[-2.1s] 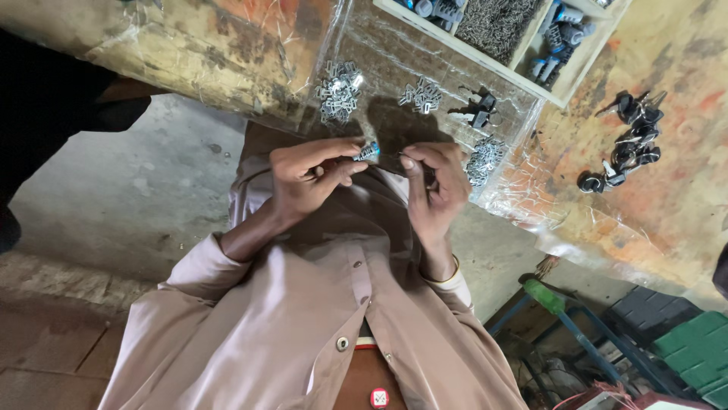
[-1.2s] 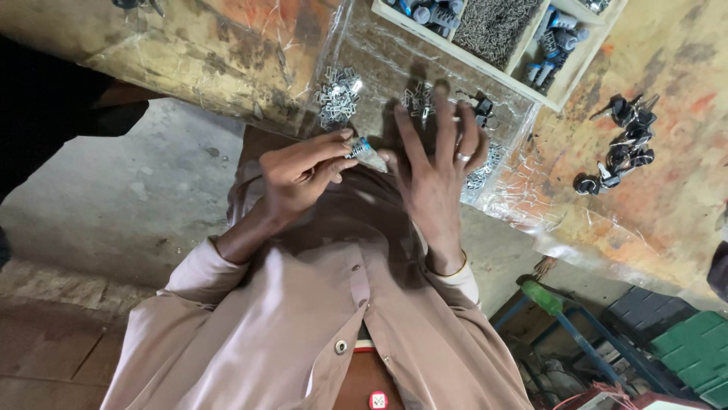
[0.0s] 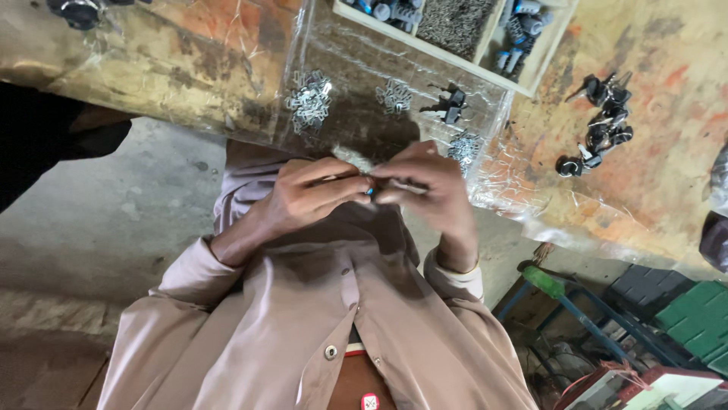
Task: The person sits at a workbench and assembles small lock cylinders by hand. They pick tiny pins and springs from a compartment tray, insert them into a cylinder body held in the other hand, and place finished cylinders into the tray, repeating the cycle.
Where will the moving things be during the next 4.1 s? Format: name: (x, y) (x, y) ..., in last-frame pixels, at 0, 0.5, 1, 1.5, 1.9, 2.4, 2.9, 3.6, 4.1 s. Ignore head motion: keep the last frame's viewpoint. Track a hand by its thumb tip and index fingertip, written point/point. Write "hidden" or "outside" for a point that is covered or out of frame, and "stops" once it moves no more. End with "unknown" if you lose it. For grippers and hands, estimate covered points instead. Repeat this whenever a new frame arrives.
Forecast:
grey lock cylinder with blue cap: (367, 190) (372, 177) (406, 205) hidden hidden hidden hidden hidden hidden
grey lock cylinder with blue cap: hidden hidden hidden hidden hidden hidden hidden outside (528, 10)
black-headed keys on a ring: (449, 104) (428, 175) hidden hidden hidden hidden hidden hidden hidden
black-headed keys on a ring: (570, 166) (570, 166) (570, 166) (582, 175) (593, 183) (602, 180) (611, 161) (565, 111) (720, 103)
left hand: (360, 192)/(368, 181) (371, 177)/(372, 165) (405, 212)/(403, 191) (427, 226)/(425, 205) (415, 211)/(424, 191) (498, 43)/(535, 17) (537, 30)/(545, 38) outside (521, 25)/outside
right hand: (381, 189)/(389, 167) (426, 182)/(437, 163) (430, 216)/(429, 200) outside (609, 194)/(629, 167) (634, 197)/(648, 178) (636, 169)/(648, 170) (539, 106)/(551, 88) (536, 30)/(552, 14)

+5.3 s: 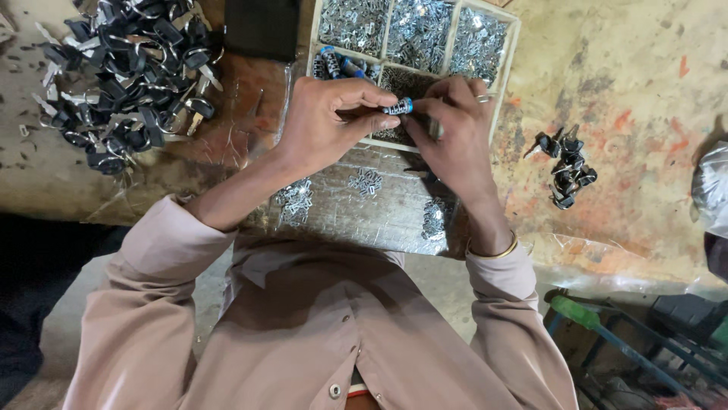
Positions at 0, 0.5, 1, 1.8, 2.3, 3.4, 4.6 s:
grey lock cylinder with blue cap: (397, 107) (401, 114) (398, 121) (405, 124) (409, 118) (410, 115) (390, 115)
left hand: (393, 120)/(392, 99) (394, 127)/(393, 106) (397, 128)/(394, 108) (405, 133)/(402, 113) (402, 129)/(402, 111) (402, 126)/(406, 105) (387, 121)/(386, 107)
right hand: (411, 118)/(417, 106) (421, 110)/(424, 103) (411, 117)/(414, 108) (415, 120)/(421, 113) (423, 122)/(430, 114) (426, 120)/(432, 109) (405, 117)/(404, 106)

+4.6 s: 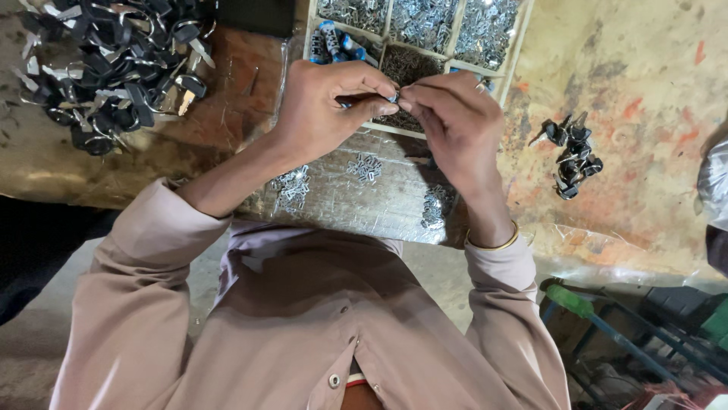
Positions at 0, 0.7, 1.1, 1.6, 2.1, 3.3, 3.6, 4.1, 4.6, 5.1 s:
grey lock cylinder with blue cap: (394, 98) (398, 97) (396, 95) (398, 92) (398, 95) (411, 95) (414, 90) (412, 76) (325, 195) (338, 219)
left hand: (390, 104)/(390, 89) (393, 104)/(392, 89) (390, 99)/(391, 85) (393, 98)/(390, 84) (393, 102)/(394, 87) (402, 100)/(398, 84) (405, 96)/(402, 84) (405, 88)/(398, 71) (320, 204)/(311, 185) (332, 229)/(328, 216)
right hand: (409, 100)/(409, 89) (414, 96)/(415, 86) (408, 98)/(408, 83) (412, 96)/(410, 81) (408, 97)/(413, 85) (429, 91)/(421, 88) (454, 93)/(447, 71) (430, 172)/(439, 151) (365, 237)/(399, 195) (373, 234)/(372, 230)

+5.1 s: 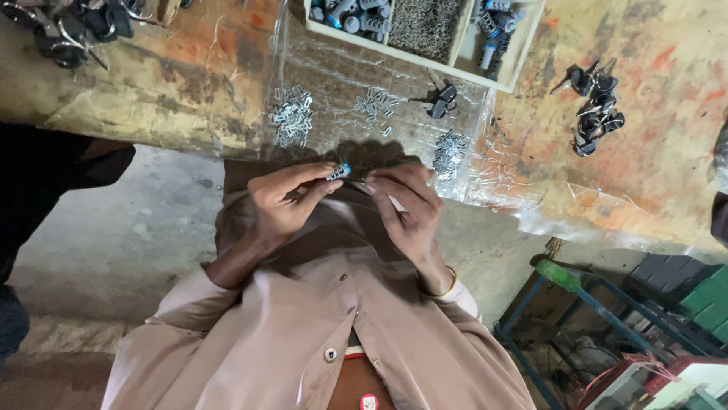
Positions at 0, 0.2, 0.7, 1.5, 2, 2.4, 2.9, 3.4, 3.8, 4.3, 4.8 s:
grey lock cylinder with blue cap: (338, 172) (343, 172) (311, 166) (334, 163) (340, 161) (299, 161) (352, 167) (357, 168) (354, 168) stops
left hand: (331, 183)/(327, 167) (334, 181)/(330, 166) (301, 178)/(299, 164) (328, 179)/(321, 161) (331, 177)/(326, 160) (297, 175)/(288, 158) (345, 180)/(341, 164) (345, 184)/(346, 169) (345, 180)/(341, 163) stops
right hand: (374, 189)/(374, 183) (358, 181)/(368, 172) (335, 182)/(328, 156) (344, 171)/(354, 151) (344, 172)/(355, 155) (333, 171)/(332, 162) (392, 163)/(394, 156) (362, 179)/(375, 162) (379, 187)/(383, 174) (361, 184)/(363, 176) (376, 158)/(387, 132)

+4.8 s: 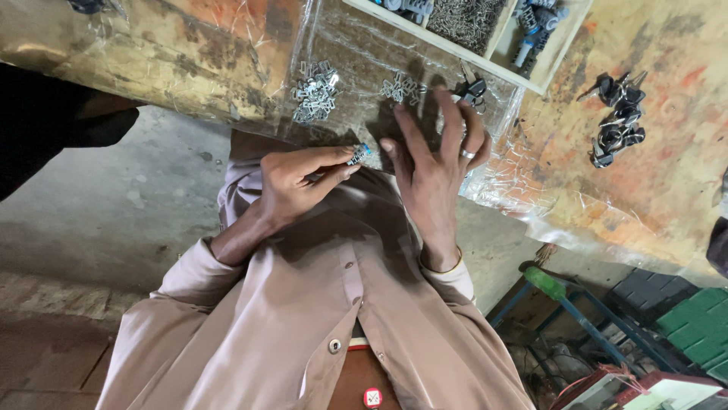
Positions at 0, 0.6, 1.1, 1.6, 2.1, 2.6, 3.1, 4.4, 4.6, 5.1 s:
grey lock cylinder with blue cap: (358, 155) (367, 155) (370, 158) (368, 171) (356, 157) (362, 153) (370, 157) (365, 167) (358, 161) (388, 189)
black-headed keys on a ring: (472, 90) (472, 90) (472, 90) (472, 90) (472, 90) (472, 90) (472, 90) (407, 169) (395, 168) hidden
left hand: (350, 167)/(347, 150) (358, 169)/(355, 150) (351, 172)/(357, 158) (358, 180)/(357, 164) (345, 169)/(344, 151) (354, 166)/(351, 148) (352, 171)/(360, 159) (357, 163)/(317, 158) (353, 161)/(314, 157) (366, 178)/(343, 166)
right hand: (387, 147)/(401, 121) (387, 175)/(389, 165) (373, 176)/(390, 154) (438, 163)/(456, 146) (397, 190)/(404, 183) (375, 175)/(386, 169) (371, 173)/(391, 153) (410, 174)/(420, 162) (400, 176)/(404, 167) (425, 189)/(407, 181)

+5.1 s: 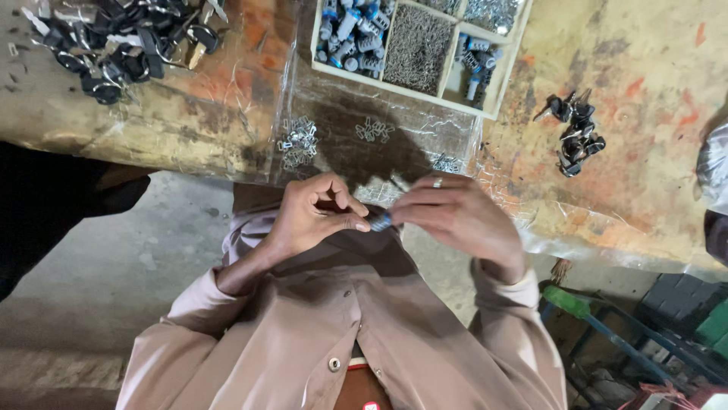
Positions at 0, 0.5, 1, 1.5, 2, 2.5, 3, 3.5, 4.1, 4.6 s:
black-headed keys on a ring: (570, 165) (566, 155) (563, 148) (532, 155) (435, 131) (440, 134) stops
left hand: (359, 214)/(336, 205) (360, 200)/(355, 183) (357, 188)/(360, 170) (433, 86)/(441, 85) (458, 78)/(459, 68) (410, 63)/(415, 41) (404, 65)/(408, 41) (406, 73)/(404, 52) (408, 73)/(404, 57) (410, 74)/(406, 57)
right hand: (416, 218)/(397, 212) (534, 15)/(530, 3) (551, 140)/(561, 136) (534, 146)/(547, 155) (440, 145)/(450, 135) (439, 99)/(445, 86) (429, 66)/(440, 58) (434, 61)/(432, 53) (426, 62)/(427, 53) (425, 66)/(425, 56)

